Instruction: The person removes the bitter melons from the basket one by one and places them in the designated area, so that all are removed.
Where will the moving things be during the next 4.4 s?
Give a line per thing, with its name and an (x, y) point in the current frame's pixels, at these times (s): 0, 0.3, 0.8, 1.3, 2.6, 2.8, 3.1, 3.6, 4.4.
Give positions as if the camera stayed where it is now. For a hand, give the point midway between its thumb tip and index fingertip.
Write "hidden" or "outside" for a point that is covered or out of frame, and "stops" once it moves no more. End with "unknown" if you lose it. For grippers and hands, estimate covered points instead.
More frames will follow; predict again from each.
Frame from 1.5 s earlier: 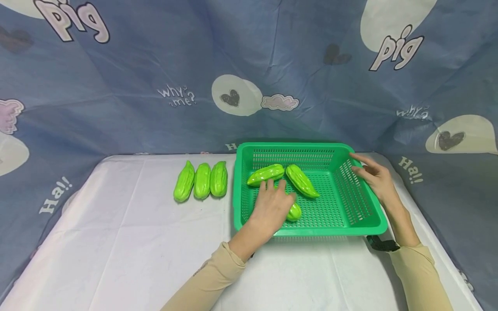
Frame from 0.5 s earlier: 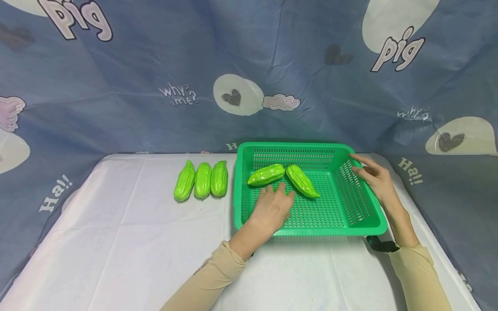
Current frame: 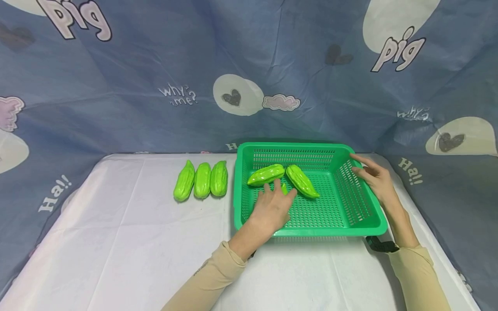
green bitter melon: (282, 192) (284, 186) (271, 177) (248, 167) (177, 165) (172, 169) (171, 173) (172, 175) (169, 178)
left hand: (285, 204) (286, 196) (277, 183) (257, 170) (184, 160) (178, 161) (174, 163) (172, 166) (177, 165)

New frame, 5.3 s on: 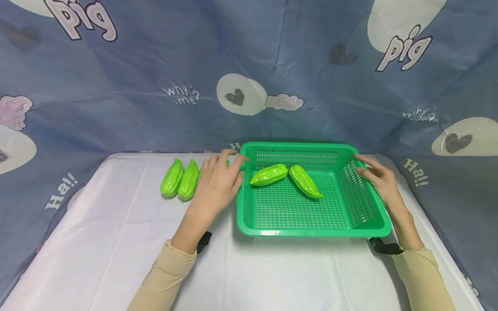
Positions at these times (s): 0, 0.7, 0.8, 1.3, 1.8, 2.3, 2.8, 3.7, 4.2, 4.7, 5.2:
green bitter melon: (269, 175) (274, 174) (275, 173) (277, 174) (275, 174) (274, 175) (280, 194) (281, 197) (282, 194) (283, 190) (274, 174)
left hand: (240, 166) (273, 182) (274, 182) (275, 183) (276, 184) (267, 184) (271, 187) (272, 193) (274, 194) (276, 189) (266, 173)

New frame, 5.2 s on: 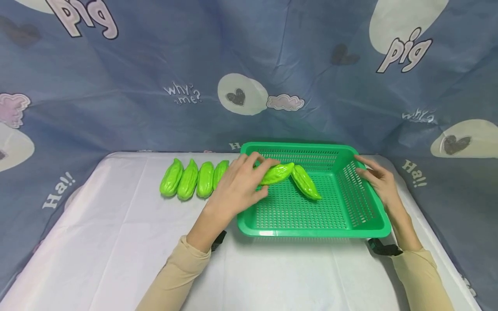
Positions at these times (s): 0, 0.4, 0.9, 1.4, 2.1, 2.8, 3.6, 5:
green bitter melon: (275, 175) (236, 160) (187, 158) (158, 163) (154, 173) (154, 183) (158, 182) (154, 183)
left hand: (267, 173) (230, 160) (184, 155) (156, 159) (152, 167) (153, 168) (163, 164) (276, 180)

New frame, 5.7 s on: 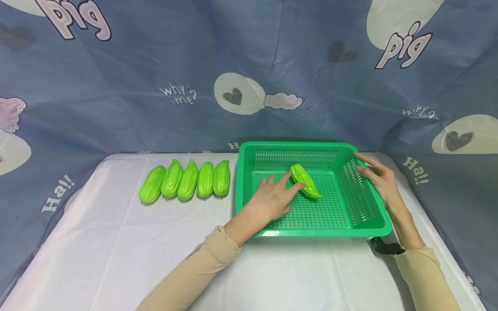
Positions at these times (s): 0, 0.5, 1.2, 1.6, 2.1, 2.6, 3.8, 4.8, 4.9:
green bitter melon: (304, 181) (303, 180) (300, 181) (301, 194) (292, 198) (287, 191) (288, 184) (265, 166) (257, 164)
left hand: (294, 196) (302, 200) (287, 193) (285, 191) (296, 192) (286, 196) (291, 195) (266, 167) (256, 164)

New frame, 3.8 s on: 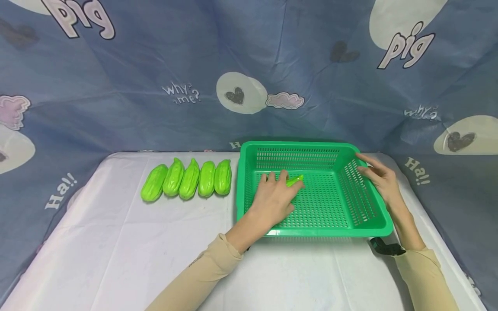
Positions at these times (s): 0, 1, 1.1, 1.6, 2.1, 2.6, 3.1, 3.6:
green bitter melon: (289, 184) (267, 165) (258, 163) (226, 173) (223, 191) (223, 211) (224, 219) (223, 220)
left hand: (292, 194) (267, 166) (258, 163) (226, 172) (223, 190) (223, 202) stops

